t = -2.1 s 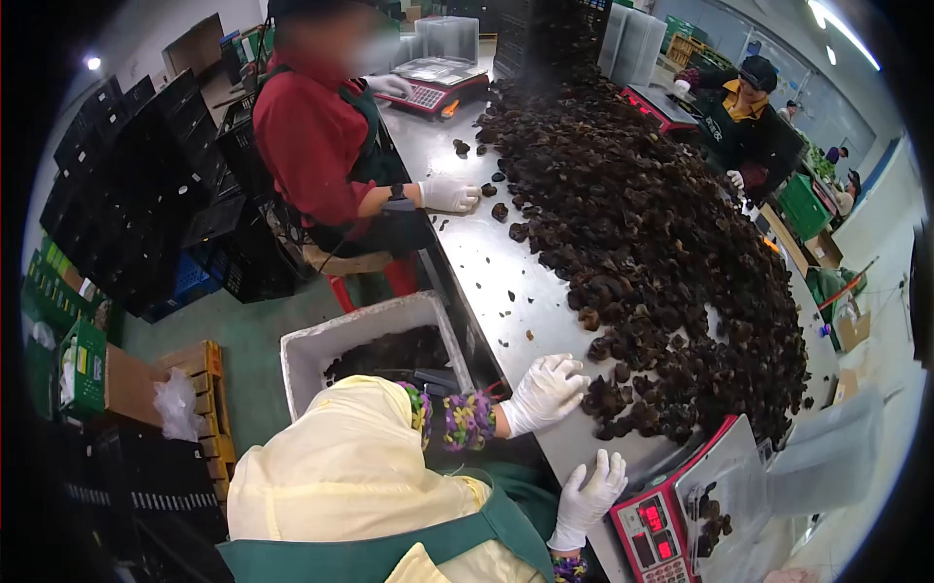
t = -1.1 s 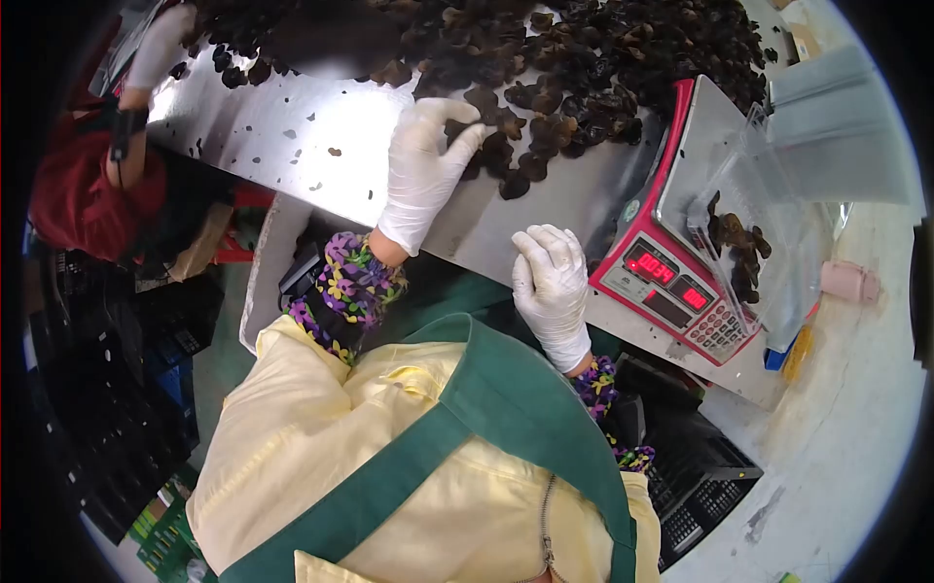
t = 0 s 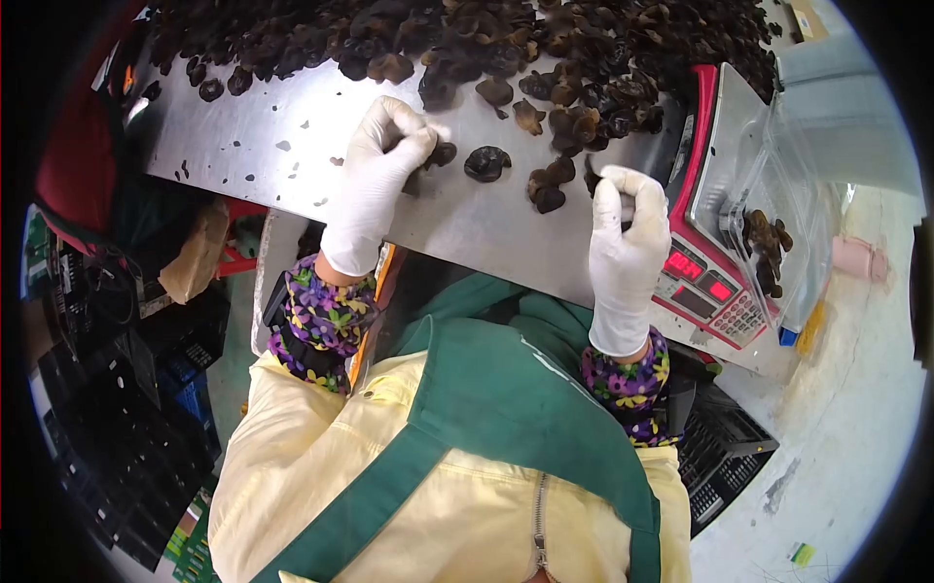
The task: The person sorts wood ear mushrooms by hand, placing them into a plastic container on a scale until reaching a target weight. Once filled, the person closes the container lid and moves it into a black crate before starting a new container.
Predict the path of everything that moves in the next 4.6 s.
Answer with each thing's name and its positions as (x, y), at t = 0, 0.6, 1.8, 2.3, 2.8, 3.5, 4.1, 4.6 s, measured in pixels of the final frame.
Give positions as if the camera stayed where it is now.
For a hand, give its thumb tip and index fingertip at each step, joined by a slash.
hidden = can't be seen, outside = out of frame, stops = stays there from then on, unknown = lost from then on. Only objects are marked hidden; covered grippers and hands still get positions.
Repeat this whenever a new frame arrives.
handful of wood ear mushrooms: (435, 154) (471, 179) (539, 79) (785, 221) (755, 205) stops
wood ear mushroom piece: (594, 176) hidden (583, 218) stops
wood ear mushroom piece: hidden hidden hidden hidden (560, 130) (511, 136) (480, 160) hidden
left hand: (431, 132)/(432, 125) (482, 174)/(491, 163) (554, 79)/(554, 66) (794, 232)/(805, 220) (521, 149)/(526, 134) (498, 138)/(500, 110) (477, 152)/(483, 149) (437, 196)/(431, 161)
right hand: (595, 188)/(605, 179) (542, 211)/(551, 188) (754, 295)/(775, 279) (740, 280)/(753, 267) (680, 322)/(690, 312) (556, 286)/(558, 274) stops

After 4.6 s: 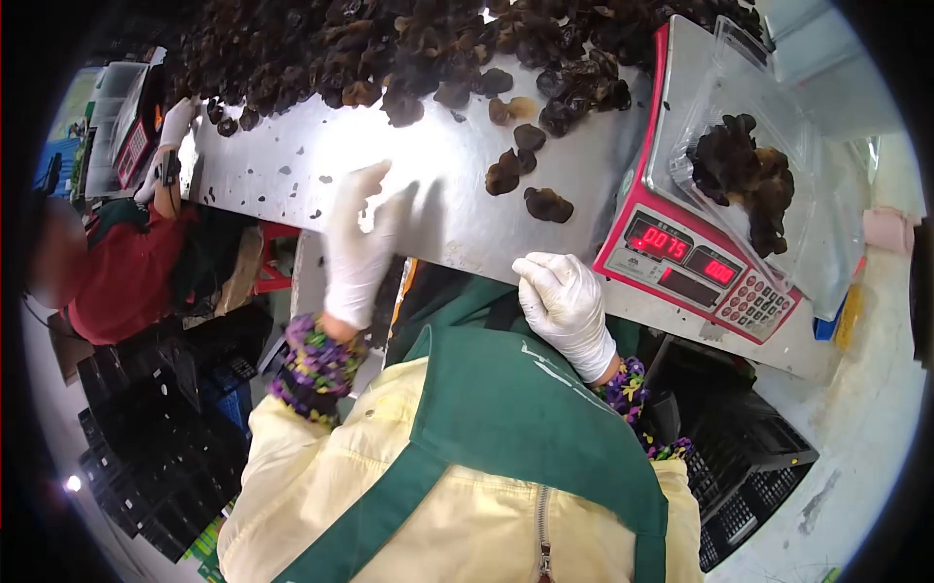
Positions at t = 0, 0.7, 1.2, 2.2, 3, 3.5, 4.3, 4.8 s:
handful of wood ear mushrooms: (512, 165) (524, 151) (582, 90) (769, 177) (745, 165) hidden hidden hidden
handful of wood ear mushrooms: hidden hidden hidden hidden (523, 90) (523, 90) (521, 146) (558, 38)
left hand: (398, 199)/(388, 168) (534, 169)/(536, 134) (600, 104)/(593, 68) (803, 215)/(835, 165) (498, 83)/(502, 68) (777, 201)/(796, 160) (520, 146)/(528, 111) (569, 38)/(569, 14)
right hand: (523, 279)/(521, 263) (522, 281)/(524, 263) (522, 282)/(524, 265) (523, 281)/(531, 278) (672, 291)/(699, 258) (797, 246)/(817, 219) (791, 302)/(798, 285) (799, 318)/(807, 301)

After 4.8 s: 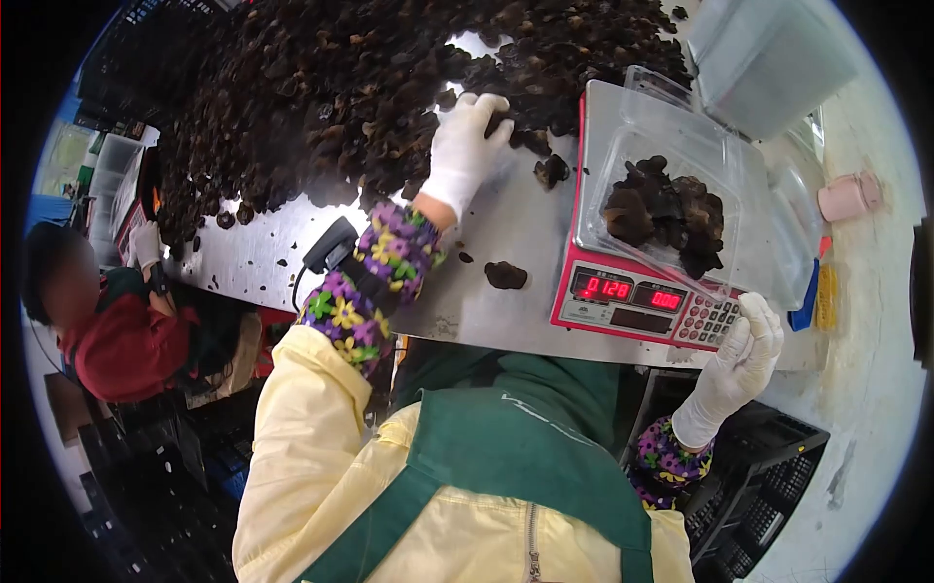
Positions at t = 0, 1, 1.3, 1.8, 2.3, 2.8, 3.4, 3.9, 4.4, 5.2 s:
handful of wood ear mushrooms: (496, 125) (677, 175) (676, 179) hidden hidden hidden hidden hidden hidden hidden
small bunch of wood ear mushrooms: hidden hidden hidden hidden (473, 96) (444, 166) (457, 163) (470, 161) hidden hidden
left hand: (504, 125)/(501, 104) (708, 206)/(716, 144) (634, 162)/(645, 124) (677, 213)/(695, 180) (479, 126)/(484, 95) (432, 145)/(450, 140) (482, 193)/(475, 165) (459, 148)/(469, 157) (613, 122)/(628, 111) (537, 161)/(538, 147)
right hand: (742, 315)/(744, 299) (729, 283)/(743, 263) (737, 271)/(753, 248) (725, 267)/(736, 242) (747, 282)/(748, 260) (749, 287)/(751, 265) (751, 294)/(751, 273) (747, 293)/(749, 274) (745, 308)/(752, 295) (746, 302)/(754, 290)

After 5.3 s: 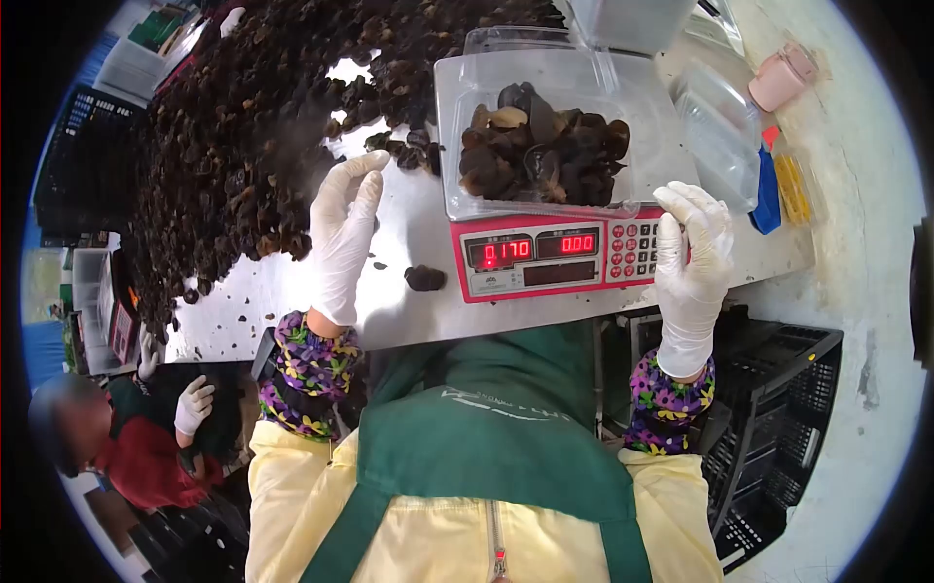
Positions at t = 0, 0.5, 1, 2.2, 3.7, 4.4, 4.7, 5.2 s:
clear plastic clamshell container: (543, 143) (543, 143) (539, 136) (542, 163) (777, 442) hidden hidden hidden
clear plastic clamshell container: (718, 138) (718, 138) (718, 138) (718, 138) (718, 138) (724, 120) (741, 138) (611, 125)
left hand: (378, 175)/(382, 161) (400, 196)/(400, 172) (463, 142)/(440, 94) (456, 235)/(448, 217) (341, 266)/(340, 253) (340, 291)/(329, 281) stops
right hand: (665, 213)/(665, 195) (685, 160)/(679, 139) (645, 56)/(620, 58) (620, 212)/(624, 212) (811, 446)/(818, 434) (731, 186)/(742, 184) (755, 167)/(760, 165) (628, 189)/(615, 160)

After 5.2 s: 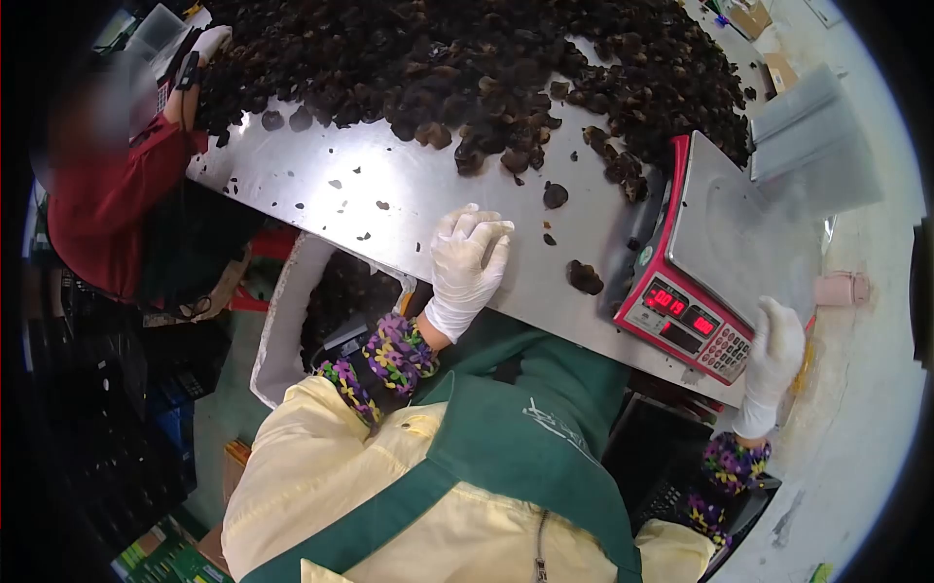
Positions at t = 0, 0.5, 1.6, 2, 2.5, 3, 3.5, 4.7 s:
clear plastic clamshell container: (781, 277) (744, 244) stops
wood ear mushroom piece: hidden hidden (436, 197) (383, 227) hidden hidden hidden hidden
wood ear mushroom piece: hidden hidden (522, 218) (517, 217) (715, 234) (731, 268) hidden hidden
handful of wood ear mushrooms: hidden hidden hidden (449, 198) (460, 208) (514, 236) (546, 190) (735, 260)
left hand: (497, 238)/(503, 224) (511, 194)/(516, 181) (436, 229)/(432, 221) (396, 215)/(392, 211) (459, 215)/(462, 186) (529, 257)/(521, 236) (526, 205)/(542, 191) (742, 287)/(744, 267)
right hand: (762, 316)/(768, 295) (554, 306)/(553, 274) (550, 282)/(548, 255) (521, 235)/(519, 206) (710, 248)/(717, 228) (734, 285)/(747, 261) (737, 293)/(740, 273) (718, 320)/(725, 300)

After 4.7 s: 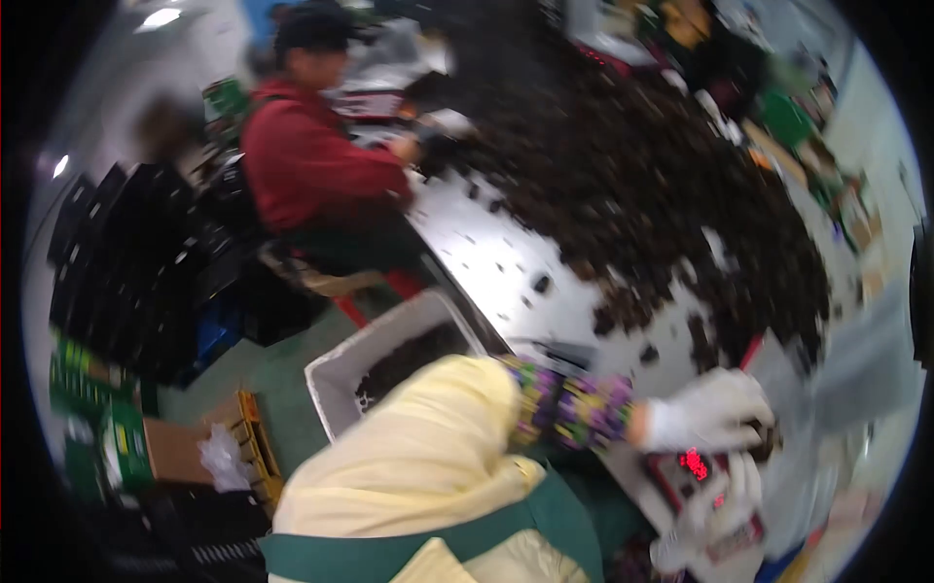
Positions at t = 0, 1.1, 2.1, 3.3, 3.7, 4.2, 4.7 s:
wood ear mushroom piece: hidden (602, 334) (627, 388) stops
wood ear mushroom piece: hidden hidden (608, 323) (563, 285) (569, 284) hidden hidden
left hand: (752, 441)/(758, 426) (590, 332)/(596, 327) (597, 335)/(602, 305) (558, 270)/(566, 268) (583, 267)/(581, 268) (602, 241)/(607, 228) (595, 247)/(601, 242)
right hand: (728, 472)/(739, 457) (614, 418)/(619, 402) stops

